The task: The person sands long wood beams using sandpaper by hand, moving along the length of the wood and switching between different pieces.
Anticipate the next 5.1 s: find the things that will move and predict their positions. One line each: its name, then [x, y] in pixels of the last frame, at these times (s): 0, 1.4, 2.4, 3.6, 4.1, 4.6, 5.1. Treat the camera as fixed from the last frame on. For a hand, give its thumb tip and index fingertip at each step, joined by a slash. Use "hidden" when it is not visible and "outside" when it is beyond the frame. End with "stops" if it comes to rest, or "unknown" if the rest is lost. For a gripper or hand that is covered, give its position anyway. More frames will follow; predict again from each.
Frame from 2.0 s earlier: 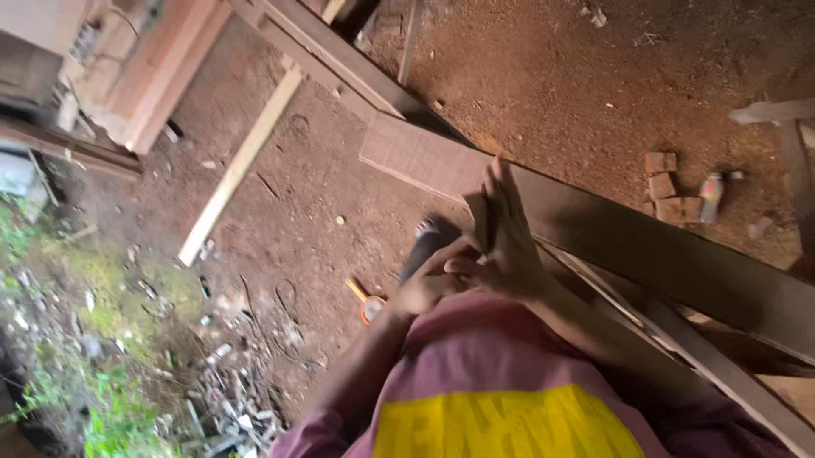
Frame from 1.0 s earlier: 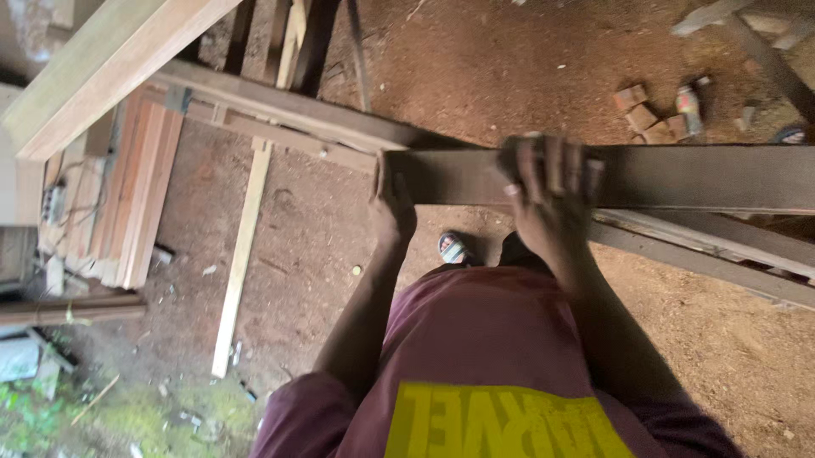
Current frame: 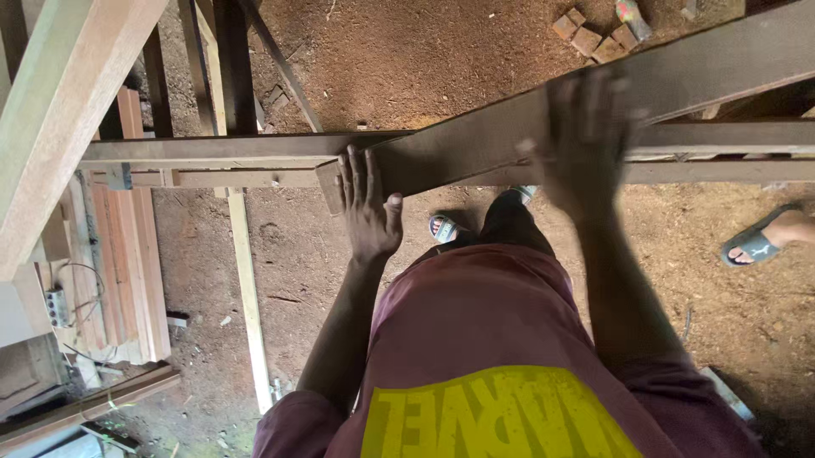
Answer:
folded piece of dark sandpaper: [579, 108] [493, 135] [488, 148] [352, 169] [382, 157] [549, 111] [659, 81]
long flat brown wooden plank: [586, 108] [666, 83] [624, 96] [653, 84] [668, 78] [660, 85] [715, 65]
left hand: [394, 197]/[364, 151] [570, 194]/[536, 117] [493, 180]/[454, 135] [385, 162]/[340, 140] [409, 144]/[360, 130] [554, 135]/[524, 87] [482, 162]/[442, 110]
right hand: [469, 171]/[477, 121] [558, 139]/[542, 135] [563, 79]/[584, 70] [580, 72]/[586, 47] [592, 79]/[593, 38] [566, 91]/[576, 47] [603, 69]/[636, 29]

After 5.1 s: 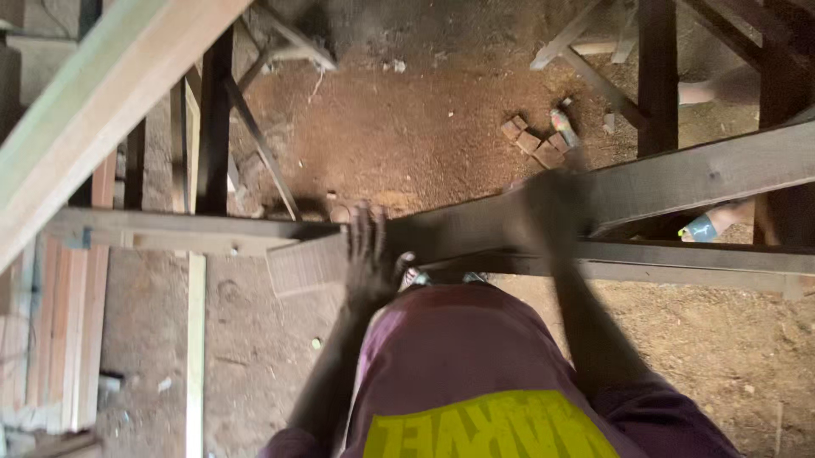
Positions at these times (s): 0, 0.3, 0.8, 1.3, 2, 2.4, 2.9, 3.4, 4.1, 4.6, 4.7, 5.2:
folded piece of dark sandpaper: [550, 204] [516, 219] [508, 215] [529, 204] [712, 150] [578, 198] [723, 175] [745, 182] [760, 182] [810, 168] [732, 187] outside
long flat brown wooden plank: [573, 206] [577, 204] [587, 198] [622, 192] [608, 196] [622, 194] [639, 189] [641, 191] [645, 187] [651, 183] [650, 187] [656, 182]
left hand: [412, 255]/[379, 210] [411, 246]/[398, 205] [430, 229]/[414, 193] [479, 198]/[470, 178] [469, 201]/[455, 188] [495, 185]/[480, 169] [556, 195]/[533, 171] [555, 193]/[531, 174] [559, 197]/[535, 163] [611, 237]/[599, 166] [607, 240]/[600, 165] [600, 240]/[598, 166]
right hand: [508, 190]/[531, 163] [477, 238]/[489, 211] [479, 231]/[492, 205] [502, 227]/[515, 197] [648, 161]/[689, 115] [553, 220]/[560, 185] [677, 183]/[704, 142] [725, 189]/[746, 151] [706, 213]/[746, 159] [676, 226]/[742, 162] [662, 239]/[724, 171] [710, 204]/[797, 149]

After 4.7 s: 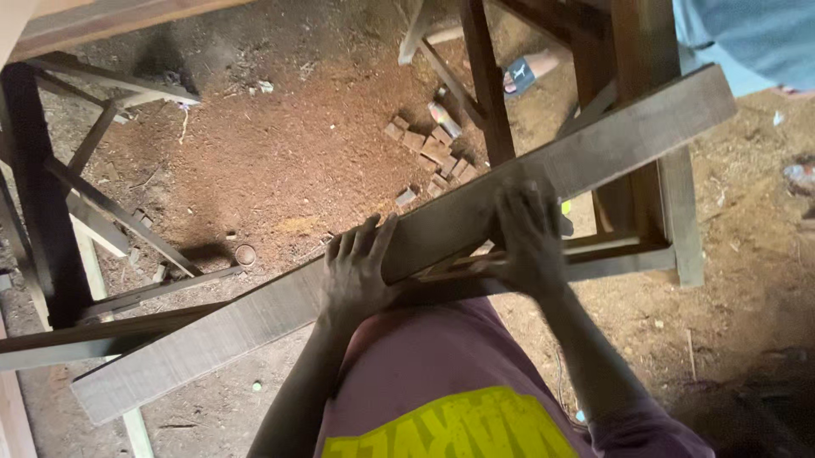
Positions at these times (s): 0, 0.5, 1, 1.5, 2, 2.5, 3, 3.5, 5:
folded piece of dark sandpaper: [525, 204] [606, 171] [541, 203] [576, 193] [591, 175] [549, 207] [553, 212] [600, 185] [501, 216]
long flat brown wooden plank: [418, 242] [426, 233] [423, 233] [427, 232] [428, 232] [422, 236] [427, 231] [432, 226] [413, 241]
right hand: [481, 263]/[512, 190] [519, 217]/[570, 157] [492, 237]/[526, 167] [505, 242]/[555, 172] [538, 210]/[566, 171] [531, 221]/[545, 185] [528, 226]/[548, 192] [539, 209]/[564, 175] [478, 256]/[485, 198]

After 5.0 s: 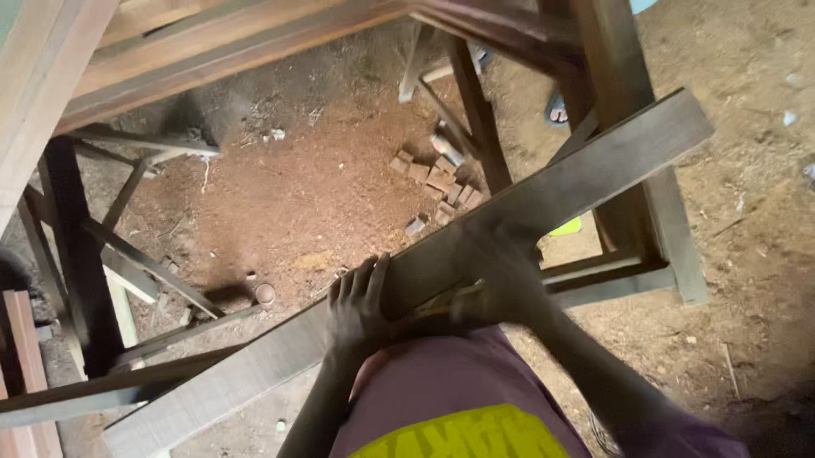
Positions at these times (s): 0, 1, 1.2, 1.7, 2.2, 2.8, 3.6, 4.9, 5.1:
folded piece of dark sandpaper: [497, 248] [526, 221] [589, 187] [577, 196] [642, 158] [694, 129] [593, 177] [462, 257] [603, 188]
left hand: [419, 317]/[381, 255] [424, 284]/[438, 243] [461, 279]/[477, 231] [490, 271]/[499, 226] [499, 284]/[498, 236] [494, 288]/[494, 239] [480, 277]/[457, 216] [439, 294]/[417, 232] [442, 290]/[420, 230]
right hand: [478, 288]/[479, 232] [502, 281]/[498, 224] [519, 260]/[524, 206] [558, 222]/[569, 170] [598, 181]/[624, 133] [611, 153]/[647, 109] [539, 221]/[562, 178] [459, 294]/[460, 242] [514, 236]/[546, 192]

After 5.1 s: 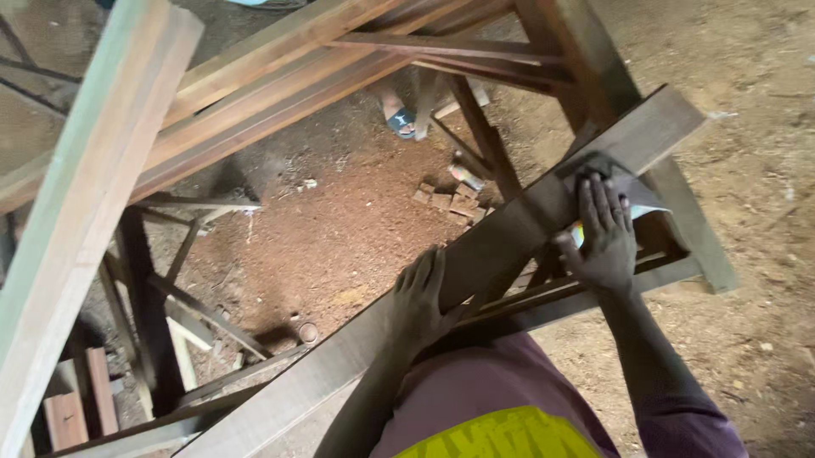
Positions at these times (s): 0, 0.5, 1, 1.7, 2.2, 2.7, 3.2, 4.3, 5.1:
folded piece of dark sandpaper: [607, 188] [487, 264] [530, 208] [580, 164] [405, 269] [249, 401] [297, 361] [346, 330] [285, 385]
long flat brown wooden plank: [439, 282] [436, 285] [413, 306] [420, 296] [393, 306] [437, 284] [404, 304] [412, 294] [400, 319]
left hand: [465, 303]/[437, 248] [469, 310]/[430, 250] [443, 303]/[394, 258] [380, 301]/[344, 278] [454, 314]/[411, 266] [278, 375]/[220, 390] [341, 344]/[284, 345] [389, 342]/[340, 311] [318, 409]/[285, 366]
right hand: [529, 245]/[553, 199] [468, 304]/[469, 253] [528, 199]/[546, 149] [539, 149]/[562, 115] [391, 246]/[389, 237] [464, 219]/[493, 215] [415, 282]/[404, 256] [386, 275]/[393, 253] [311, 346]/[316, 332]

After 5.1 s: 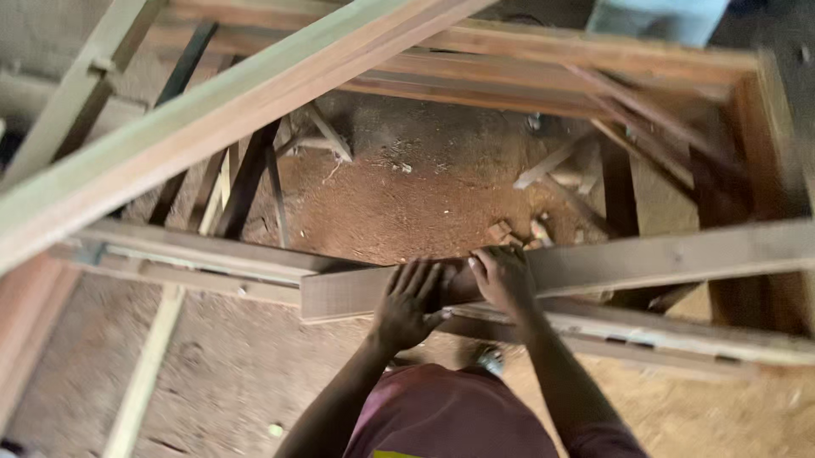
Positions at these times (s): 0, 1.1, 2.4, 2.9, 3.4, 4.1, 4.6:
folded piece of dark sandpaper: [427, 277] [379, 284] [378, 289] [376, 283] [425, 284] [550, 294] [557, 285]
long flat brown wooden plank: [586, 267] [578, 266] [610, 267] [582, 269] [582, 270] [601, 266] [619, 261]
left hand: [449, 312]/[432, 263] [409, 326]/[388, 270] [395, 303]/[382, 269] [390, 292]/[382, 262] [457, 288]/[447, 265] [537, 304]/[541, 289] [573, 327]/[570, 285]
right hand: [466, 259]/[471, 252] [468, 257]/[480, 263] [517, 273]/[537, 239] [562, 262]/[587, 229] [578, 264]/[576, 236] [608, 255]/[587, 239] [589, 257]/[602, 234]

